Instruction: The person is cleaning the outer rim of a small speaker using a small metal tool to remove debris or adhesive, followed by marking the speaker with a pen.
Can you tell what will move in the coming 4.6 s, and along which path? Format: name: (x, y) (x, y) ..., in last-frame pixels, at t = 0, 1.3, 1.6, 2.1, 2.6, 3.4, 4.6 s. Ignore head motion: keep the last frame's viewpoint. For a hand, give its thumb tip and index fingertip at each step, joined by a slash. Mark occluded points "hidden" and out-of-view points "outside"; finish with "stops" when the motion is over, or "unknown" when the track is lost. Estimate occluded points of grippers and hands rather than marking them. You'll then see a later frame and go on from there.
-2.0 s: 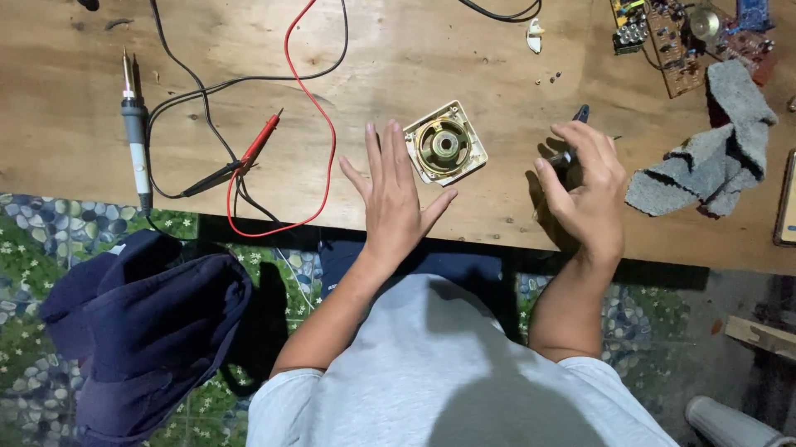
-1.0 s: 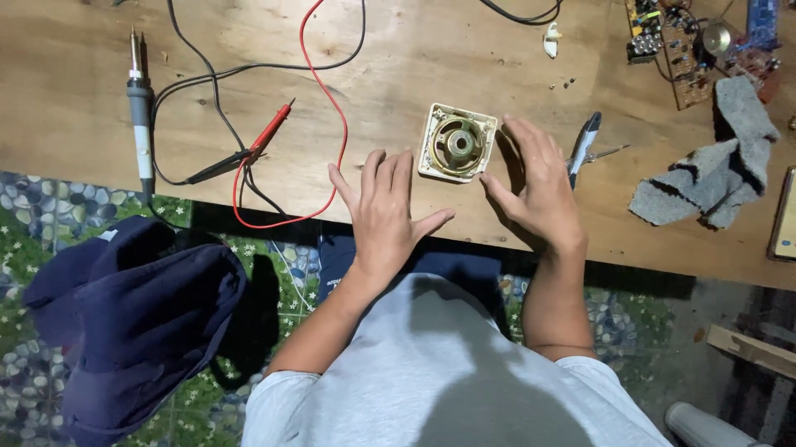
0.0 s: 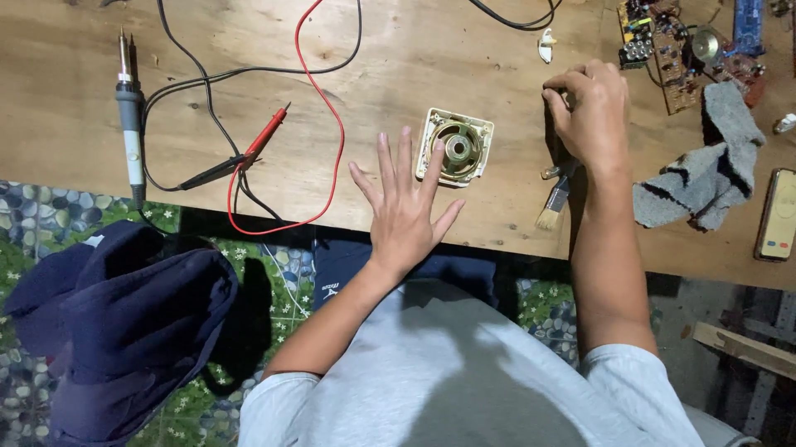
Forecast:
tiny metal screw: (544, 91) (482, 147) (477, 165) (474, 131) (445, 122) (437, 123) (437, 119)
right hand: (547, 90)/(549, 85) (488, 153)/(483, 143) (482, 170)/(479, 160) (479, 133)/(475, 123) (453, 125)/(447, 115) (442, 128)/(441, 122) (440, 120)/(440, 115)

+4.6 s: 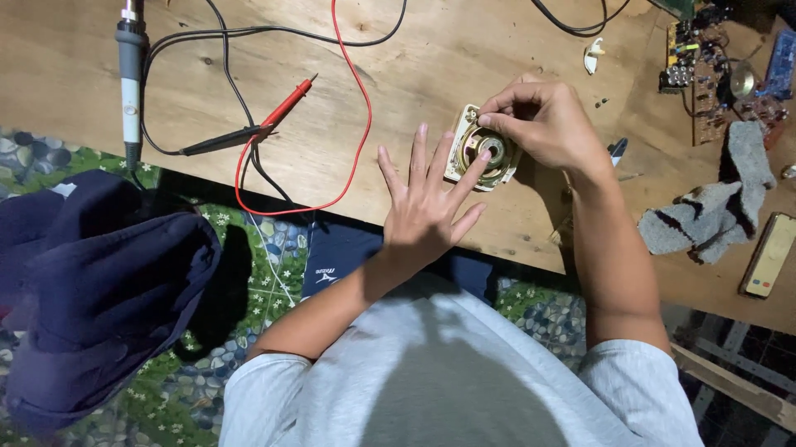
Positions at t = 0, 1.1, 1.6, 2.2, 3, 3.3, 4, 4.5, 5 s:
right hand: (479, 119)/(480, 114) (479, 117)/(481, 117) (479, 114)/(480, 116) (479, 124)/(481, 121) (486, 121)/(486, 114) (483, 124)/(483, 117) (481, 130)/(480, 120) (482, 127)/(481, 116) (574, 144)/(582, 127)

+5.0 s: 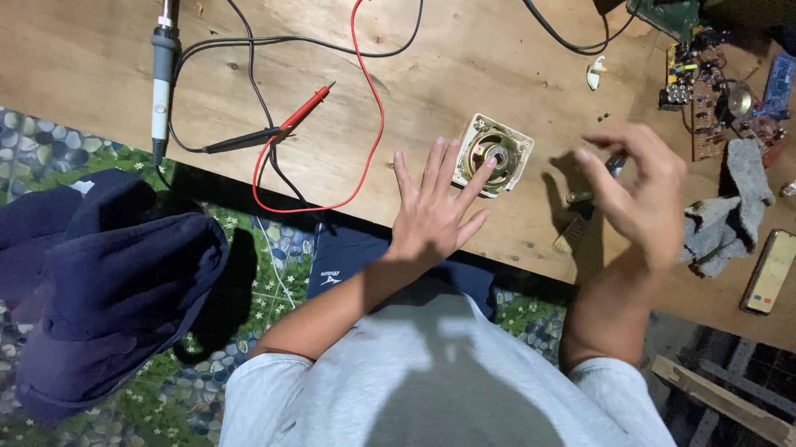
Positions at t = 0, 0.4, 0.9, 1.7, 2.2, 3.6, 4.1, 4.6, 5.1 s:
slim clear-handled screwdriver: (583, 195) (583, 195) (611, 193) (593, 137) (582, 134) (568, 132) (566, 130) (560, 136) (554, 136)
small paintbrush with pale blue and black handle: (591, 201) (591, 201) (644, 191) (651, 208) stops
right hand: (579, 151)/(587, 136) (584, 234)/(595, 205) (580, 202)/(581, 186) (574, 133)/(603, 108) (565, 135)/(589, 115) (554, 133)/(576, 119) (551, 133)/(570, 120) (539, 143)/(557, 130) (532, 140)/(549, 128)

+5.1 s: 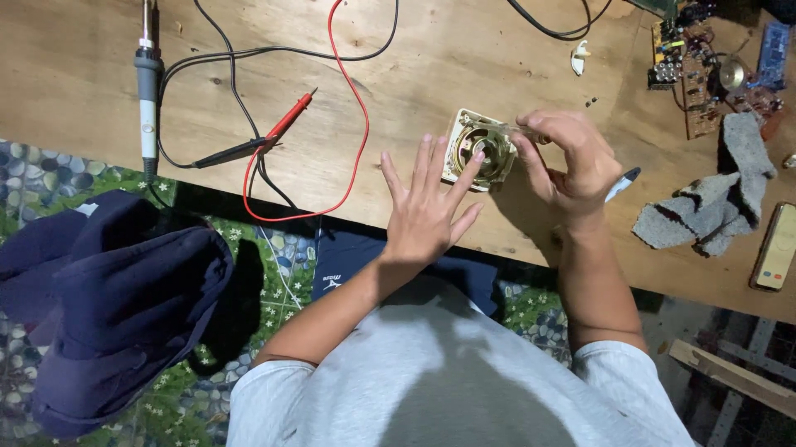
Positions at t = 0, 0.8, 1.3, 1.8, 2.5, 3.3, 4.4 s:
slim clear-handled screwdriver: (511, 129) (504, 126) (500, 125) (502, 125) (500, 125) stops
right hand: (513, 132)/(527, 119) (499, 126)/(501, 107) (497, 125)/(497, 118) (493, 132)/(497, 115) (502, 126)/(496, 118) (502, 125)/(505, 125) (504, 126)/(505, 126)

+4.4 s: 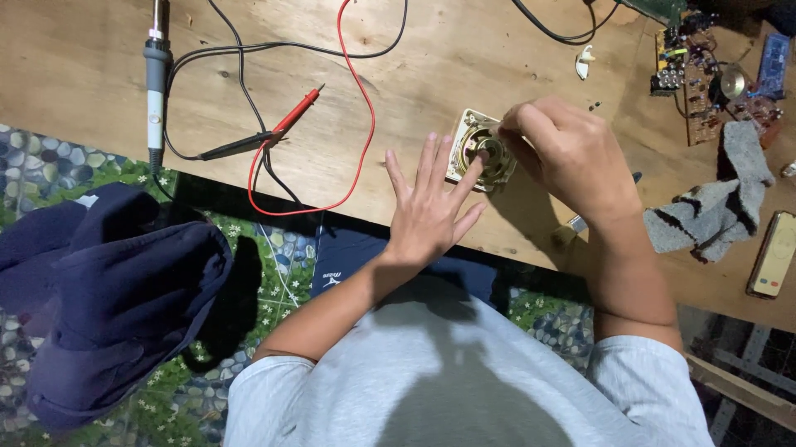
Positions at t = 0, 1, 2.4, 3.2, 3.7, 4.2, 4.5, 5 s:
slim clear-handled screwdriver: (499, 128) (498, 128) (499, 124) (503, 119) (511, 110) (514, 111) (508, 114) (508, 116)
right hand: (508, 127)/(510, 126) (512, 131)/(523, 133) (511, 122)/(517, 124) (504, 123)/(518, 114) (501, 110)/(523, 99) (502, 116)/(521, 99) (506, 117)/(522, 111) (514, 116)/(529, 111)

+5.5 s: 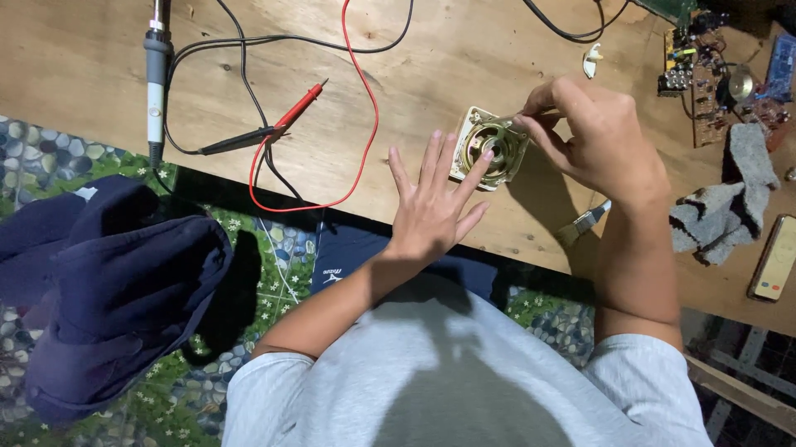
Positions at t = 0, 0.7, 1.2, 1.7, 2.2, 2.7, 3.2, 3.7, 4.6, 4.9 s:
right hand: (518, 118)/(538, 113) (521, 114)/(539, 111) (524, 119)/(538, 114) (524, 120)/(532, 111) (516, 120)/(536, 104) (518, 121)/(532, 93) (528, 113)/(532, 94) (513, 116)/(527, 106) (509, 114)/(521, 107) (512, 111)/(528, 105)

